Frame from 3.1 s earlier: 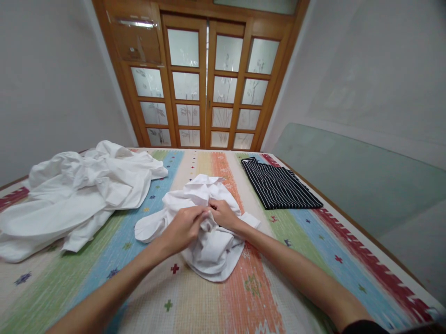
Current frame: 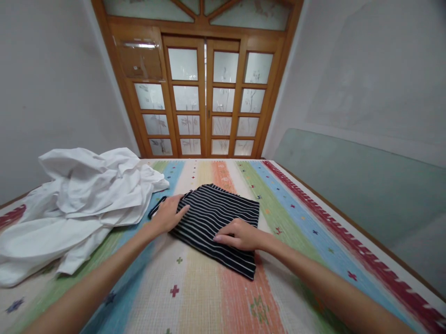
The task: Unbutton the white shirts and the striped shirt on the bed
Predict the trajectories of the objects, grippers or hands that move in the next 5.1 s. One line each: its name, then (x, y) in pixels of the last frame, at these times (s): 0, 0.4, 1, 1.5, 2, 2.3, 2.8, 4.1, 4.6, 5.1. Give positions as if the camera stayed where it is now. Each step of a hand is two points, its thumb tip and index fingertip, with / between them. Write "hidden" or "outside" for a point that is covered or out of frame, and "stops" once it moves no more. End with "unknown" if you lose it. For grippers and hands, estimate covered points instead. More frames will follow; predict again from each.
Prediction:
black shirt with white stripes: (213, 223) (204, 232) (199, 240) (217, 232) (234, 233) (233, 238) (222, 242) (197, 236) (199, 247) (200, 243)
left hand: (186, 206)/(184, 197) (186, 211)/(187, 202) (191, 295)/(198, 282) (173, 269)/(182, 259) (225, 295)/(233, 298) (182, 259)/(196, 250) (165, 229)/(172, 233) unknown

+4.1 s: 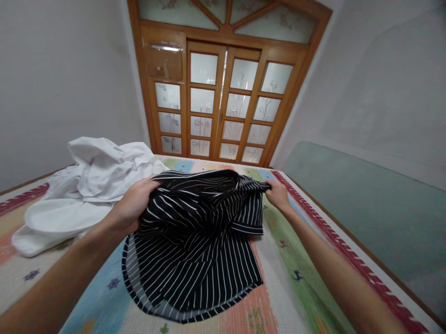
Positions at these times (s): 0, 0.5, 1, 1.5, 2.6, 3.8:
black shirt with white stripes: (199, 237) (202, 247) (203, 244) stops
right hand: (266, 192)/(258, 187) (206, 228)/(205, 230) (209, 217)/(206, 217) (200, 212)/(203, 219) (203, 216)/(205, 221) (203, 205)/(206, 210)

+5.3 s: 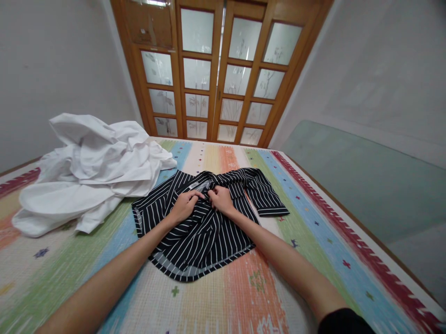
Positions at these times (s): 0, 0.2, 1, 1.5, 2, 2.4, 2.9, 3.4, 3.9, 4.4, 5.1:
left hand: (198, 197)/(206, 200) (194, 195)/(201, 197) (185, 188)/(191, 188) (205, 197)/(209, 192) (208, 201)/(213, 199) (209, 202)/(210, 206) (206, 200)/(209, 206) (206, 202)/(207, 210) (206, 201)/(208, 208) (208, 203)/(210, 208) (201, 195)/(200, 197)
right hand: (209, 192)/(211, 198) (224, 179)/(225, 184) (216, 181)/(216, 191) (215, 178)/(217, 188) (204, 192)/(213, 202) (210, 194)/(215, 209) (208, 198)/(214, 212) (208, 199)/(212, 207) (207, 202)/(211, 209) (208, 204)/(212, 210) (243, 173)/(243, 180)

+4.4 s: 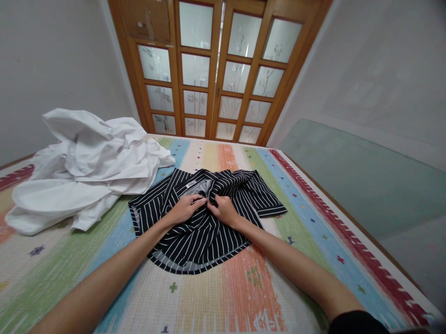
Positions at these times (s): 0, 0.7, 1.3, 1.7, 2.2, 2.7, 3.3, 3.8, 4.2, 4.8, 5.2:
left hand: (206, 201)/(208, 206) (198, 193)/(198, 195) (183, 185)/(185, 184) (200, 198)/(204, 191) (200, 196)/(203, 199) (204, 201)/(206, 205) (203, 200)/(201, 207) (207, 204)/(203, 210) (207, 204)/(206, 211) (190, 184)/(189, 191) (191, 192)/(192, 194)
right hand: (206, 202)/(210, 207) (241, 171)/(240, 178) (207, 182)/(209, 198) (206, 187)/(205, 197) (203, 194)/(208, 204) (205, 197)/(207, 203) (204, 198)/(210, 207) (205, 193)/(210, 203) (205, 189)/(211, 198) (246, 155)/(242, 167) (200, 184)/(207, 198)

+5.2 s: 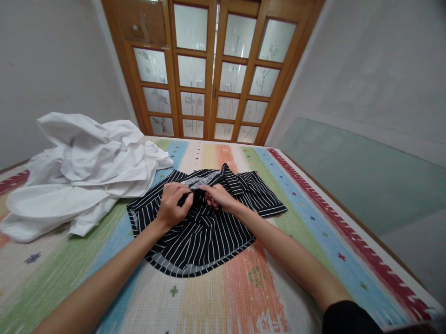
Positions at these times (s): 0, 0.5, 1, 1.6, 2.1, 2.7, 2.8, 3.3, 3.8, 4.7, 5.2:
left hand: (190, 193)/(191, 195) (204, 201)/(202, 194) (195, 191)/(198, 193) (198, 198)/(200, 200) (197, 199)/(200, 201) (193, 192)/(195, 194) (192, 190)/(194, 191) (188, 185)/(193, 186) (205, 197)/(204, 191) (204, 202)/(207, 203) (204, 203)/(208, 205)
right hand: (199, 185)/(207, 199) (201, 190)/(206, 202) (206, 193)/(207, 201) (201, 199)/(206, 206) (202, 199)/(205, 205) (238, 171)/(237, 177) (230, 172)/(229, 182) (204, 186)/(207, 192) (211, 182)/(214, 192) (206, 198)/(211, 206) (206, 204)/(212, 207)

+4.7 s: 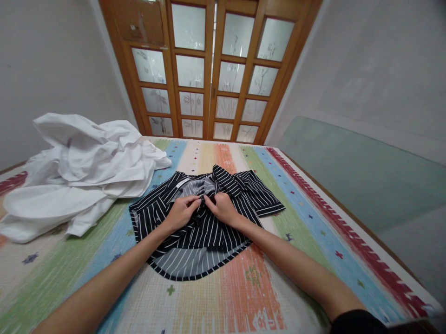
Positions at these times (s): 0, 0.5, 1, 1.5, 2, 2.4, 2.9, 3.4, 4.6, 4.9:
left hand: (201, 201)/(205, 203) (201, 203)/(205, 205) (203, 204)/(206, 207) (207, 205)/(205, 208) (207, 207)/(202, 210) (205, 207)/(202, 212) (206, 207)/(203, 211) (189, 188)/(187, 192) (191, 206)/(190, 204) (207, 202)/(202, 205)
right hand: (204, 198)/(209, 205) (203, 204)/(210, 206) (205, 200)/(210, 206) (205, 201)/(214, 210) (204, 200)/(214, 211) (204, 199)/(213, 211) (201, 200)/(210, 207) (231, 179)/(233, 182) (212, 189)/(214, 205) (208, 193)/(209, 210)

